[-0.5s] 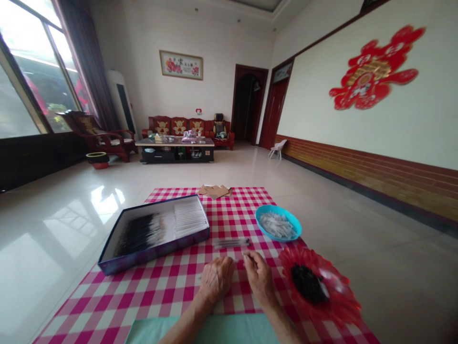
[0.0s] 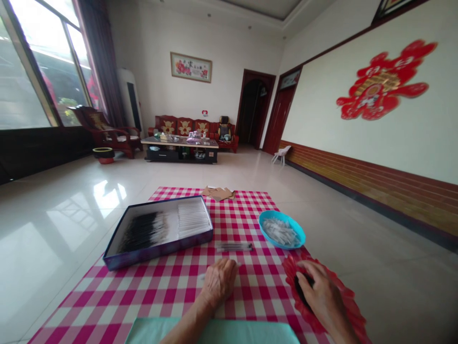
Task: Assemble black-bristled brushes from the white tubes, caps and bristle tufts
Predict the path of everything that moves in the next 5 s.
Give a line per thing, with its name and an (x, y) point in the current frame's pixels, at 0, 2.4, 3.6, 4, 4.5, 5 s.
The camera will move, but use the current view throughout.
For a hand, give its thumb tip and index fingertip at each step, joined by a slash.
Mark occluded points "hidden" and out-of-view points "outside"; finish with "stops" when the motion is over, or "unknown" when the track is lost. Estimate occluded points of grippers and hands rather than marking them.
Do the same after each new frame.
translucent white tube: (219, 275) (120, 231) (223, 260) (224, 271) stops
left hand: (233, 265)/(233, 273) (142, 229)/(141, 233) (221, 250)/(222, 250) (221, 270)/(219, 279) (231, 266)/(231, 266) (231, 271)/(226, 275)
right hand: (299, 269)/(296, 263) (255, 259)/(251, 256) (245, 266)/(239, 275) (243, 267)/(239, 278) (247, 262)/(235, 271) (240, 269)/(235, 274)

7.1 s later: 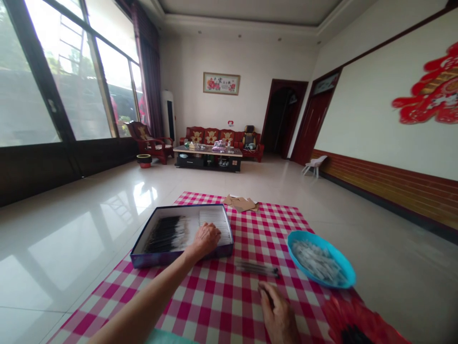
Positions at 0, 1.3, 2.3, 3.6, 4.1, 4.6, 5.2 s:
translucent white tube: (257, 270) (258, 278) (235, 289) (230, 290) stops
left hand: (218, 235)/(220, 237) (258, 285)/(257, 286) (252, 292)/(252, 297) (246, 288)/(247, 295) (247, 290)/(249, 295) stops
right hand: (263, 292)/(259, 285) (289, 287)/(287, 278) (263, 289)/(259, 290) (259, 290)/(256, 281) (258, 293)/(254, 285) (256, 294)/(254, 284) (257, 293)/(254, 289)

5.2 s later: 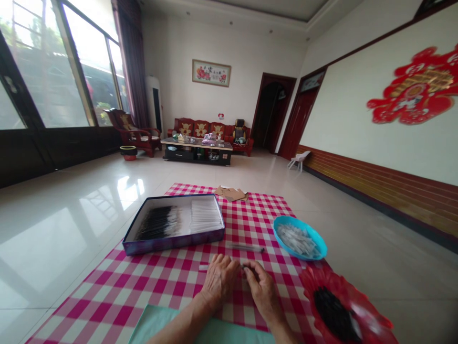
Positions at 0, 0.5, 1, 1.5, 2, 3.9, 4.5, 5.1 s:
translucent white tube: (222, 267) (222, 269) (220, 271) (221, 267) (222, 266) (141, 220) (224, 260) (227, 265)
small translucent cap: (204, 268) (203, 272) (202, 274) (204, 268) (206, 267) hidden (231, 281) (243, 270)
left hand: (236, 268)/(237, 272) (237, 268)/(239, 269) (235, 265)/(237, 268) (236, 266)/(239, 269) (237, 269)/(240, 272) (161, 222)/(159, 226) (223, 229)/(232, 243) (227, 248)/(226, 233)
right hand: (247, 267)/(243, 265) (248, 268)/(244, 264) (257, 262)/(255, 257) (313, 277)/(309, 269) (248, 267)/(246, 266) (257, 263)/(254, 259) (253, 265)/(247, 262) (245, 269)/(243, 266)

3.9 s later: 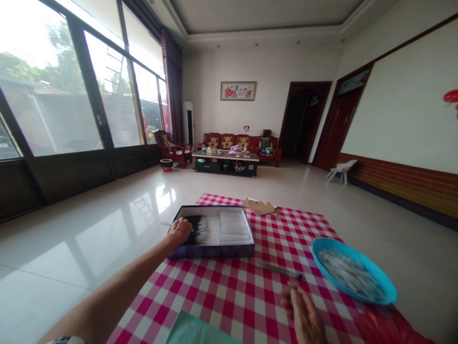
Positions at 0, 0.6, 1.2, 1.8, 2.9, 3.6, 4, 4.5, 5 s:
translucent white tube: (177, 226) (255, 279) (259, 285) (262, 284) (254, 301) (233, 230) (236, 229) hidden hidden
translucent white tube: (280, 271) (280, 271) (280, 271) (280, 271) (280, 271) (280, 271) (280, 271) (280, 271) (281, 282)
small translucent cap: hidden (264, 305) (277, 295) (283, 290) hidden hidden hidden hidden hidden
left hand: (193, 230)/(191, 233) (254, 245)/(263, 261) (258, 266)/(256, 250) (270, 293)/(276, 289) (262, 289)/(265, 296) (239, 234)/(240, 237) (243, 235)/(244, 234) (275, 281)/(278, 281) (275, 280)/(275, 284)
right hand: (294, 291)/(289, 286) (289, 292)/(281, 288) (280, 294)/(276, 291) (291, 290)/(282, 288) unknown

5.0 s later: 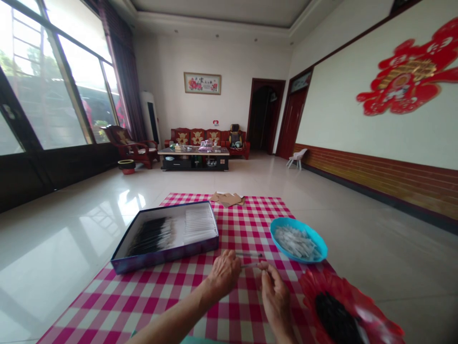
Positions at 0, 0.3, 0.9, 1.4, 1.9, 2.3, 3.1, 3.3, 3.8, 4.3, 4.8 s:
translucent white tube: (243, 266) (235, 263) (230, 272) (228, 277) (225, 276) (225, 277) (224, 277) (224, 277) (224, 276) (223, 278) (222, 281)
left hand: (238, 266)/(238, 269) (235, 258)/(235, 264) (234, 276)/(237, 279) (242, 277)/(242, 280) stops
right hand: (265, 270)/(261, 265) (260, 268)/(254, 267) (255, 269)/(253, 273) (254, 271)/(252, 277) (251, 273)/(248, 269) (251, 274)/(248, 273) (251, 275)/(249, 265) (250, 270)/(248, 273) (251, 269)/(248, 271) (251, 274)/(248, 272) (260, 267)/(257, 261)

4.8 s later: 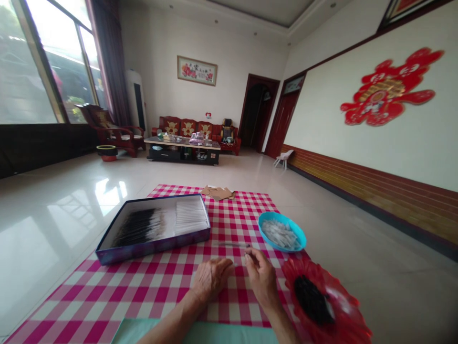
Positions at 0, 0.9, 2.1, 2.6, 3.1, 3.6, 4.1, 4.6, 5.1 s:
translucent white tube: (213, 269) (216, 265) (216, 264) (139, 220) (134, 220) (224, 260) (220, 257) (222, 266) (219, 277)
small translucent cap: hidden (200, 267) (198, 266) (124, 221) (120, 221) (225, 280) (234, 263) (238, 265) (236, 270)
left hand: (232, 265)/(229, 270) (230, 266)/(235, 265) (230, 269)/(230, 270) (158, 217)/(159, 223) (167, 219)/(161, 222) (226, 238)/(230, 241) (218, 248)/(222, 238) (229, 269)/(232, 271) (230, 272)/(228, 282)
right hand: (250, 256)/(247, 251) (243, 263)/(238, 259) (257, 258)/(253, 258) (249, 259)/(245, 258) (252, 260)/(248, 258) (243, 264)/(233, 262) (240, 264)/(237, 264) (243, 263)/(240, 260) (239, 267)/(234, 265)

